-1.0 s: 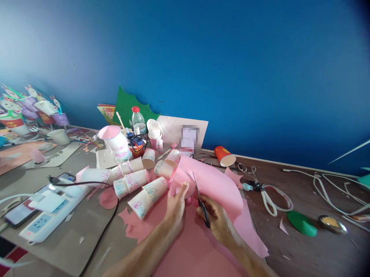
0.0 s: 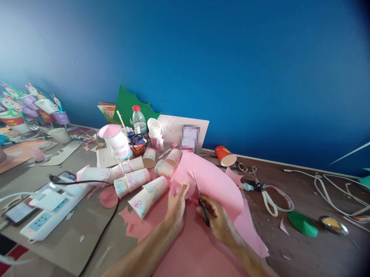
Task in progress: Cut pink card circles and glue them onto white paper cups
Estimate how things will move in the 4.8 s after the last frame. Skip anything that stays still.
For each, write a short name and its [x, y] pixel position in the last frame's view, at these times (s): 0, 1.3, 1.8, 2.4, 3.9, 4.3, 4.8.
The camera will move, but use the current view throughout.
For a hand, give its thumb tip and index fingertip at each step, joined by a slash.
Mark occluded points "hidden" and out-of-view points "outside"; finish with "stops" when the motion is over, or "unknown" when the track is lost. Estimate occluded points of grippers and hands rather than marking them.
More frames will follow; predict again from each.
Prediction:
black-handled scissors: [201, 202] [221, 211] [213, 212] [210, 210] [199, 196] stops
large pink card sheet: [210, 185] [197, 212] [200, 202] [197, 209] [202, 191] stops
right hand: [195, 207]/[193, 201] [222, 215]/[211, 214] [212, 218]/[210, 221] [210, 212]/[205, 217] [200, 193]/[196, 203] [198, 196]/[193, 202] [197, 197]/[195, 204]

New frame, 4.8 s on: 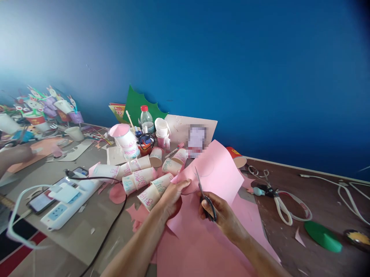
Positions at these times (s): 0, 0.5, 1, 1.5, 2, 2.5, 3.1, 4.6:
left hand: [192, 180]/[195, 183] [192, 180]/[197, 180] [191, 179]/[192, 178] [191, 179]/[189, 178] [190, 179]/[189, 178] [190, 179]/[189, 182] [191, 181]/[192, 178] [192, 182]/[192, 184]

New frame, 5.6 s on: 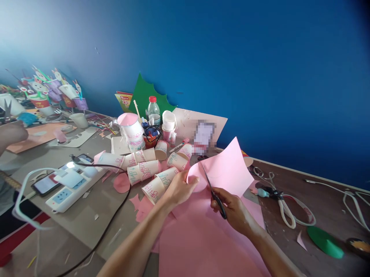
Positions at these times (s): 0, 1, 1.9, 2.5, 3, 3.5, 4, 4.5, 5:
black-handled scissors: [214, 195] [215, 192] [207, 193] [206, 188] stops
large pink card sheet: hidden [209, 203] [209, 204] [205, 205] [205, 206] [206, 207] [205, 207] [204, 208] [205, 210]
right hand: [212, 199]/[209, 197] [214, 195]/[208, 191] [205, 196]/[199, 189] [202, 190]/[198, 183] [202, 191]/[199, 184] [203, 190]/[199, 182] [205, 190]/[201, 187] stops

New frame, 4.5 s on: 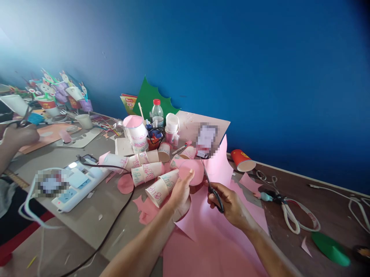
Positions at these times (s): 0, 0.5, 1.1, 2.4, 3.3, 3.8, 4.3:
left hand: [195, 169]/[202, 173] [196, 169]/[201, 173] [195, 169]/[198, 175] [194, 169]/[196, 172] [195, 170]/[195, 175] [194, 170]/[192, 177] unknown

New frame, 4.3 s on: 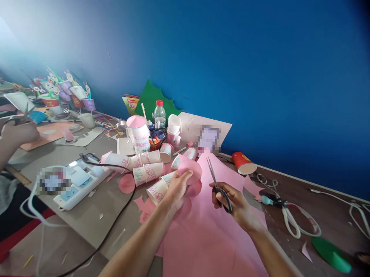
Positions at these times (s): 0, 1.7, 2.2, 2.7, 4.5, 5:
black-handled scissors: [217, 189] [218, 193] [217, 193] [216, 193] [231, 181] [227, 183]
pink card circle: hidden [199, 179] hidden hidden hidden [211, 194]
right hand: [216, 192]/[211, 188] [216, 195]/[210, 192] [214, 194]/[211, 193] [214, 195]/[211, 194] [225, 186]/[223, 176] [221, 188]/[223, 179]

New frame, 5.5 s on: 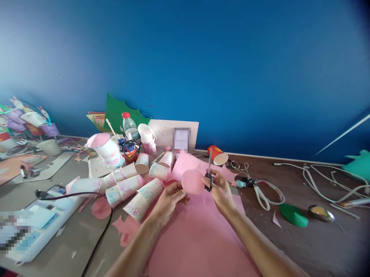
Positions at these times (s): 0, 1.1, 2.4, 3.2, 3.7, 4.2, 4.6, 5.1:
black-handled scissors: [209, 174] [197, 186] [190, 192] [190, 192] [193, 192] [197, 193] [199, 194] [203, 182]
pink card circle: [193, 182] [178, 186] stops
left hand: [188, 190]/[188, 190] [183, 186]/[185, 187] [179, 184]/[179, 189] [178, 186]/[174, 193] [178, 188]/[172, 193] stops
right hand: [202, 177]/[207, 172] [193, 189]/[192, 183] [187, 195]/[186, 192] [187, 196]/[184, 193] [191, 197]/[189, 195] [196, 198]/[192, 196] [199, 199]/[194, 197] [203, 186]/[198, 183]

